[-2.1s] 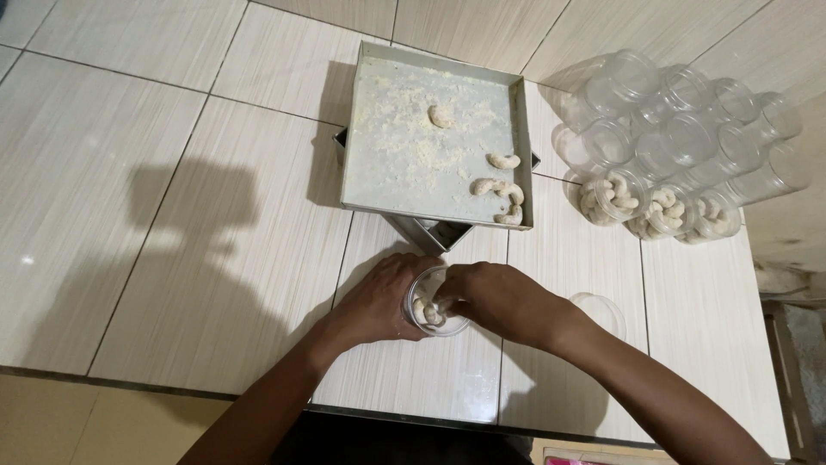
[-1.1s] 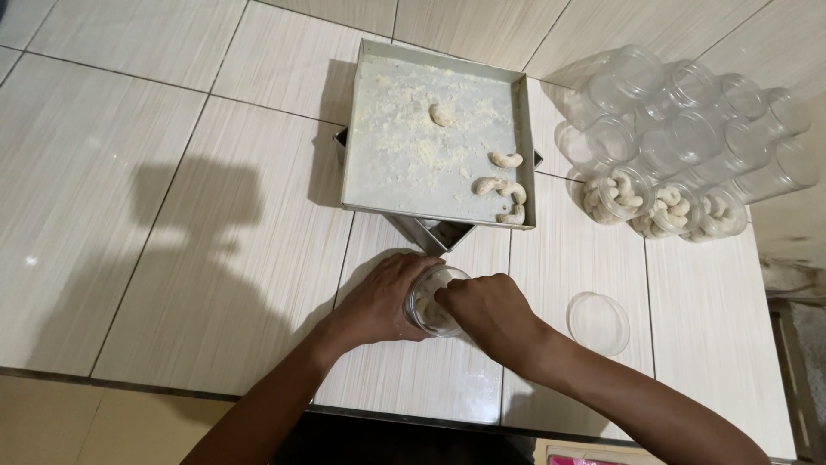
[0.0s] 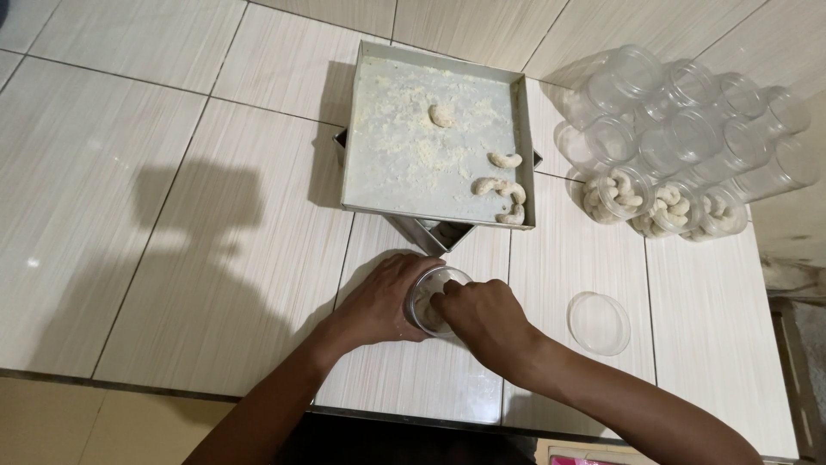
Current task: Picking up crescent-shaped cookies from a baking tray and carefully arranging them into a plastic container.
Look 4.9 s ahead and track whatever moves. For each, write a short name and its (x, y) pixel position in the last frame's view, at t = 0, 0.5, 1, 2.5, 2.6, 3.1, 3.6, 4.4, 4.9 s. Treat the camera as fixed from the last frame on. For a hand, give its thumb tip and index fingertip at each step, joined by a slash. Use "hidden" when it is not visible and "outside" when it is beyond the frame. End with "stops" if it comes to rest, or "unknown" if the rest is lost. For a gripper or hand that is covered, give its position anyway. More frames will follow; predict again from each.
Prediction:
right hand: (472, 309)/(451, 310) (480, 311)/(460, 317) (476, 307)/(458, 313) (485, 313)/(447, 286) (477, 311)/(441, 295) (465, 303)/(449, 303) (445, 311)/(431, 289) (438, 298)/(436, 281) (440, 302)/(431, 283)

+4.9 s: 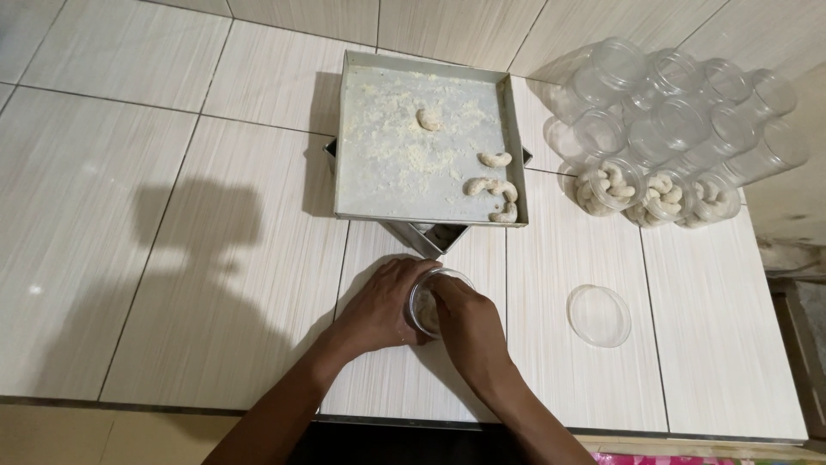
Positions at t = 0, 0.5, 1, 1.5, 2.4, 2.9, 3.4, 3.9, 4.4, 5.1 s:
right hand: (437, 301)/(427, 283) (423, 316)/(421, 287) (431, 319)/(432, 312) (426, 321)/(419, 315) (429, 319)/(415, 302) (429, 311)/(412, 309) (430, 309)/(418, 310) (430, 313)/(418, 315) (427, 320)/(420, 317) (433, 326)/(422, 317)

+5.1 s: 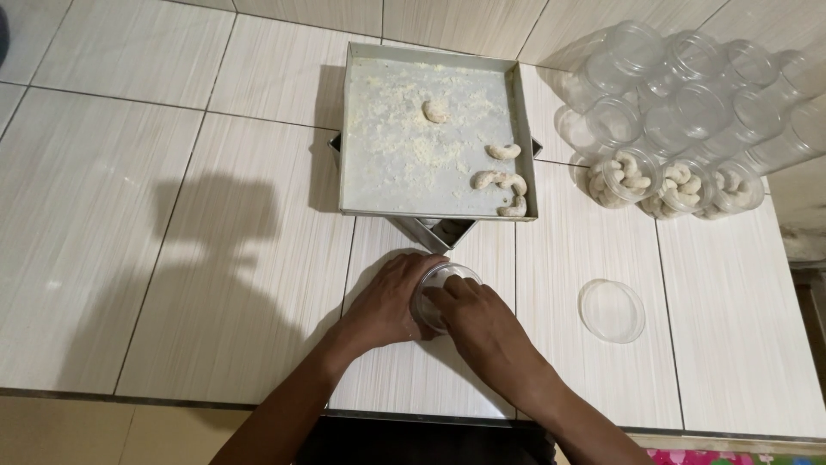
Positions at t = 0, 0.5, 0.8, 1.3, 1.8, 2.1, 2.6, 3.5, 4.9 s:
right hand: (440, 322)/(429, 314) (455, 319)/(435, 292) (452, 322)/(439, 298) (445, 311)/(427, 296) (441, 302)/(430, 305) (447, 296)/(435, 297) (448, 298)/(434, 305) (454, 311)/(445, 319) (439, 320)/(429, 309)

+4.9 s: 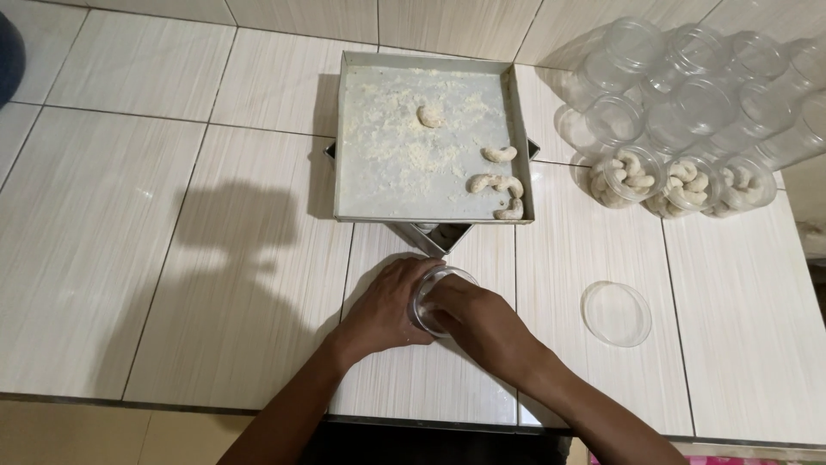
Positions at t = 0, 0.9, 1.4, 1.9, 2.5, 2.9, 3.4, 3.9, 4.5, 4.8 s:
white crescent cookie: hidden hidden hidden hidden hidden hidden hidden hidden (521, 269) (493, 281)
right hand: (435, 320)/(425, 310) (435, 317)/(424, 312) (437, 324)/(422, 313) (436, 311)/(422, 310) (443, 326)/(439, 326) (437, 315)/(426, 315) (447, 307)/(424, 303) (434, 310)/(427, 309) (532, 276)/(522, 257) (503, 290)/(494, 267)

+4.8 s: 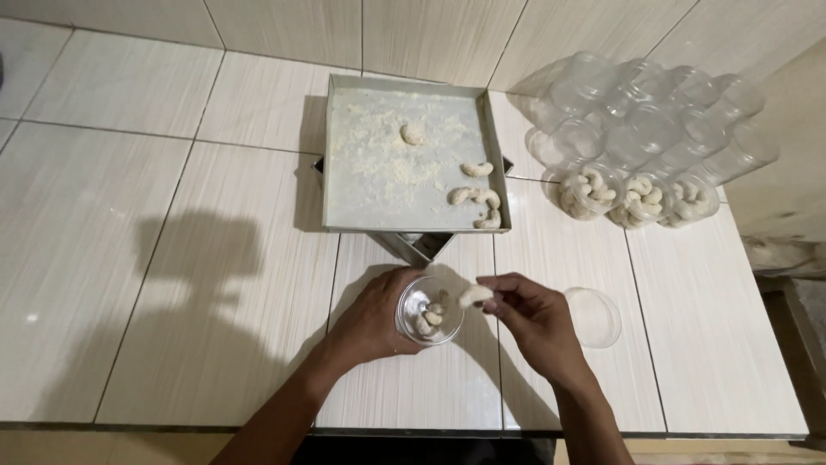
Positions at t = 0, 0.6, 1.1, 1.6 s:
white crescent cookie: (475, 296) (431, 203) (435, 208) (435, 208)
right hand: (485, 304)/(476, 282) (440, 210)/(445, 203) (477, 199)/(470, 184) (490, 196)/(481, 180)

